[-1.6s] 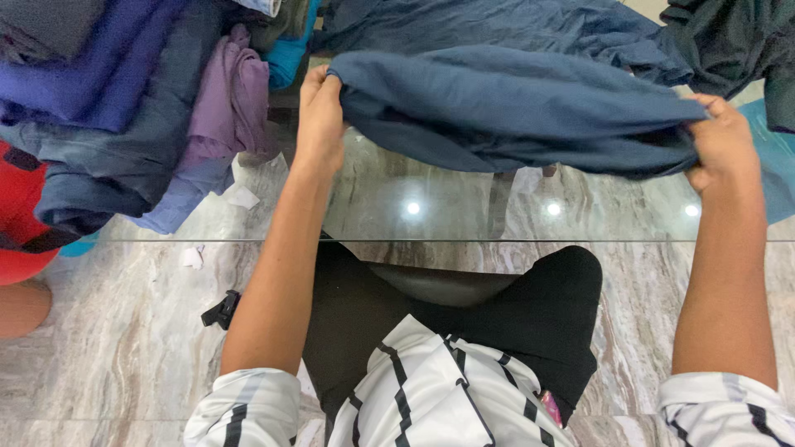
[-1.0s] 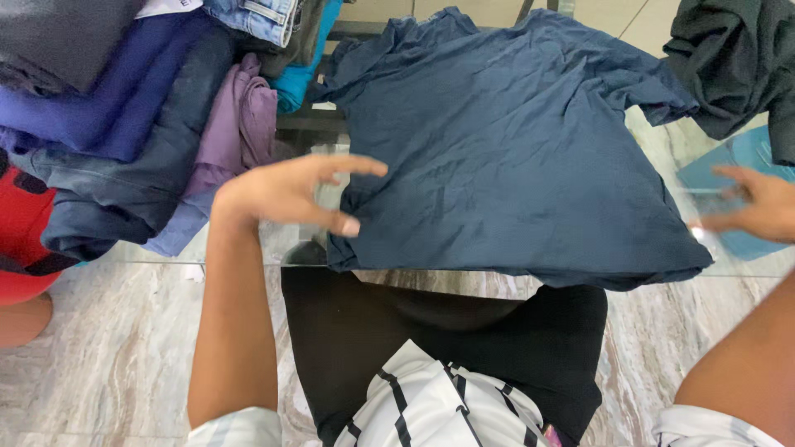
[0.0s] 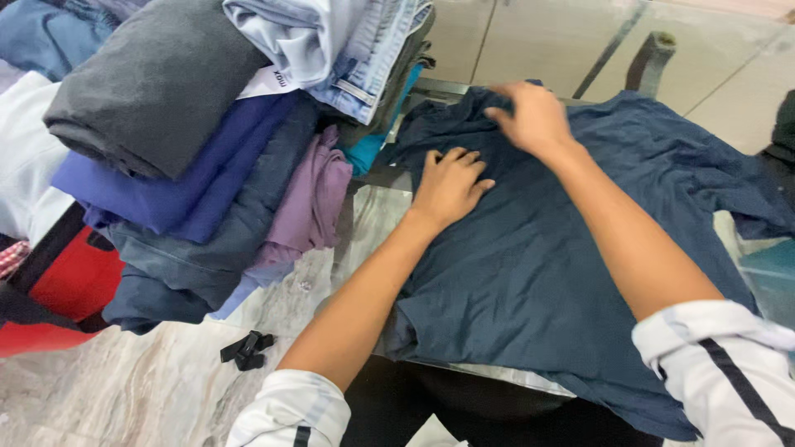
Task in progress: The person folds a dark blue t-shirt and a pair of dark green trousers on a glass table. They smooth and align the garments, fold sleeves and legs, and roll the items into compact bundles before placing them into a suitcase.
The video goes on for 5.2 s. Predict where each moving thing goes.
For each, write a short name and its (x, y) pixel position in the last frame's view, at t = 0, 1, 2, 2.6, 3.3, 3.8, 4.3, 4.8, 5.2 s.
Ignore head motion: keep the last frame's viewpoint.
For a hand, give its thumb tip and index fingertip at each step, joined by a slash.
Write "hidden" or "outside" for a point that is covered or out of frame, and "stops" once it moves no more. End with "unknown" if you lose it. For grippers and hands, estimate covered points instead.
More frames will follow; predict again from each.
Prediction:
dark blue t-shirt: (565, 242) (543, 227) (556, 225) (573, 211) (578, 202) (590, 211) (610, 234) (643, 284) (641, 274)
left hand: (490, 185)/(481, 167) (436, 138)/(439, 86) (507, 118)/(483, 96) (535, 59)/(523, 46) (546, 63)/(548, 61) (551, 152)/(522, 115) (556, 227)/(537, 197) (474, 358)/(482, 315) (467, 270)/(473, 265)
right hand: (488, 114)/(490, 90) (511, 99)/(508, 89) (599, 120)/(624, 109) (612, 124)/(641, 98) (626, 115)/(656, 95) (622, 116)/(636, 135) (592, 251)/(606, 229) (652, 399)/(659, 361) (739, 372)/(740, 361)

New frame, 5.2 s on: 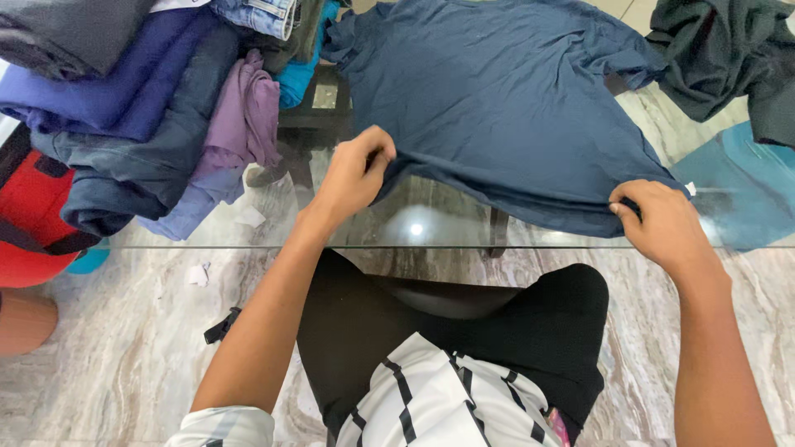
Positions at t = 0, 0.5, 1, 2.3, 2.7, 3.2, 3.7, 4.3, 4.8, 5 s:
dark blue t-shirt: (494, 99) (491, 122) (498, 113) (491, 122) (493, 110) (490, 128) (487, 123) (495, 113) (486, 107) (493, 106)
left hand: (385, 156)/(389, 151) (370, 168)/(373, 118) (433, 158)/(431, 153) (387, 159)/(386, 159) (363, 171)/(358, 154) (330, 238)/(357, 209) (415, 224)/(419, 181) (450, 210)/(435, 163) (519, 187)/(503, 132) (510, 184)/(496, 134)
right hand: (616, 207)/(618, 199) (596, 207)/(637, 177) (531, 189)/(538, 179) (508, 234)/(498, 221) (542, 170)/(523, 143) (699, 227)/(670, 202) (652, 215)/(672, 188) (710, 224)/(712, 198) (662, 213)/(669, 191) (696, 231)/(702, 202)

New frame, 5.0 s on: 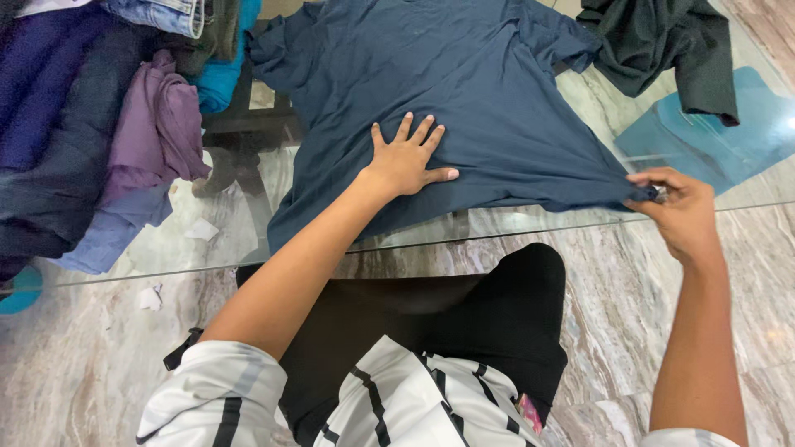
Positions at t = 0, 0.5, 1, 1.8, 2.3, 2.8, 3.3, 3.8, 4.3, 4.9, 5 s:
dark blue t-shirt: (432, 97) (431, 100) (438, 108) (433, 110) (448, 115) (442, 120) (429, 113) (425, 98) (411, 77) (423, 81) (426, 85)
left hand: (456, 175)/(439, 125) (455, 177)/(441, 130) (571, 163)/(575, 151) (601, 198)/(607, 155) (383, 73)/(357, 48) (364, 54)/(325, 23) (379, 25)/outside (372, 22)/outside (314, 118)/(280, 104) (307, 171)/(260, 127) (314, 198)/(256, 130)
right hand: (629, 206)/(632, 178) (658, 196)/(654, 184) (644, 199)/(646, 186) (663, 186)/(655, 199) (541, 90)/(542, 84) (536, 53)/(552, 38) (465, 33)/(484, 8) (461, 23)/outside (442, 27)/(449, 11) (333, 176)/(331, 173) (347, 155)/(350, 154)

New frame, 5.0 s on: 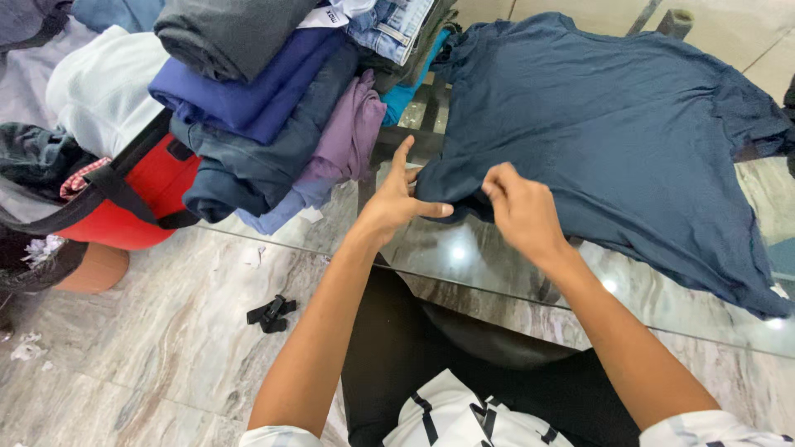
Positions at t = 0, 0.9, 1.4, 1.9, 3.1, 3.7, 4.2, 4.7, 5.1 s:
dark blue t-shirt: (590, 134) (598, 152) (591, 155) (598, 148) (597, 143) (607, 165) (609, 173) (608, 167) (607, 162)
left hand: (445, 212)/(410, 141) (428, 218)/(432, 176) (446, 159)/(448, 138) (481, 170)/(480, 138) (467, 157)/(477, 135) (539, 182)/(537, 164) (607, 210)/(609, 198) (625, 182)/(584, 196) (614, 214)/(618, 156)
right hand: (490, 183)/(492, 182) (502, 181)/(491, 166) (485, 192)/(487, 191) (449, 219)/(448, 199) (425, 253)/(414, 244) (605, 258)/(612, 242) (626, 233)/(654, 204) (633, 219)/(648, 215) (657, 204)/(676, 164)

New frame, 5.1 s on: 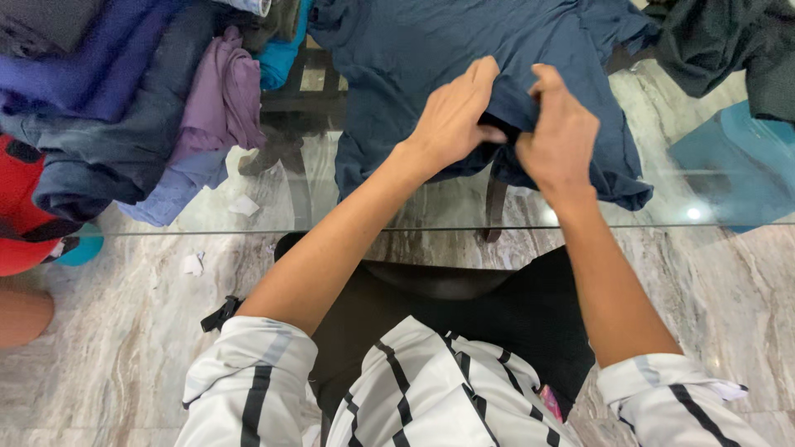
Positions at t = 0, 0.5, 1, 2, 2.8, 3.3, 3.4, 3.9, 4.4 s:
dark blue t-shirt: (478, 77) (478, 88) (480, 89) (491, 102) (480, 95) (473, 88) (476, 91) (477, 103) (477, 103)
left hand: (501, 131)/(491, 71) (435, 163)/(477, 140) (385, 133)/(352, 103) (346, 148)/(307, 115) (306, 159)/(310, 129) (290, 167)/(292, 143) (286, 180)/(301, 154) (304, 175)/(302, 146) (373, 112)/(352, 77)
right hand: (536, 114)/(541, 67) (652, 166)/(630, 145) (587, 135)/(590, 111) (417, 141)/(408, 131) (563, 157)/(550, 120) (706, 183)/(703, 158) (717, 184)/(711, 156) (683, 189)/(721, 134) (458, 80)/(460, 51)

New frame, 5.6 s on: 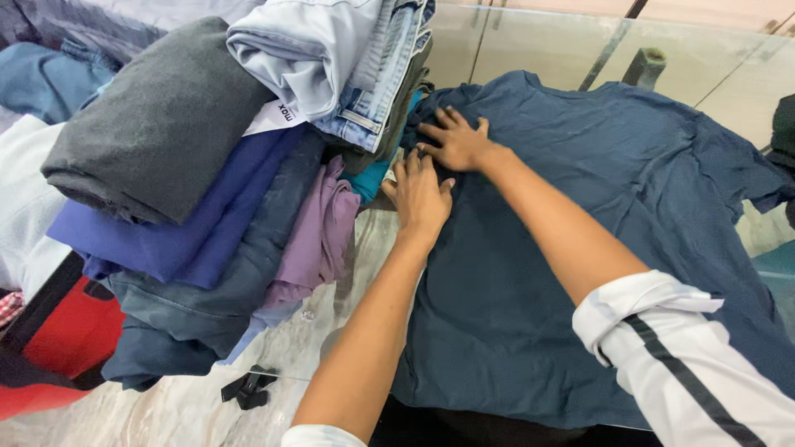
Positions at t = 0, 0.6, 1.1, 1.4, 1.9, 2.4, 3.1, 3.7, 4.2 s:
dark blue t-shirt: (571, 242) (573, 233) (573, 233) (573, 233) (580, 236) (586, 240) (609, 249) (613, 238) (617, 244)
left hand: (449, 184)/(426, 155) (496, 140)/(488, 124) (522, 140)/(482, 100) (482, 110)/(442, 85) (478, 111)/(467, 96) (421, 121)/(424, 113) (507, 195)/(472, 185) (509, 324)/(510, 310) (475, 297)/(467, 272)
right hand: (425, 150)/(424, 128) (559, 121)/(567, 112) (653, 135)/(677, 116) (656, 133)/(679, 113) (648, 140)/(660, 111) (434, 142)/(436, 113) (558, 72)/(564, 85) (569, 99)/(565, 85) (557, 131)/(583, 81)

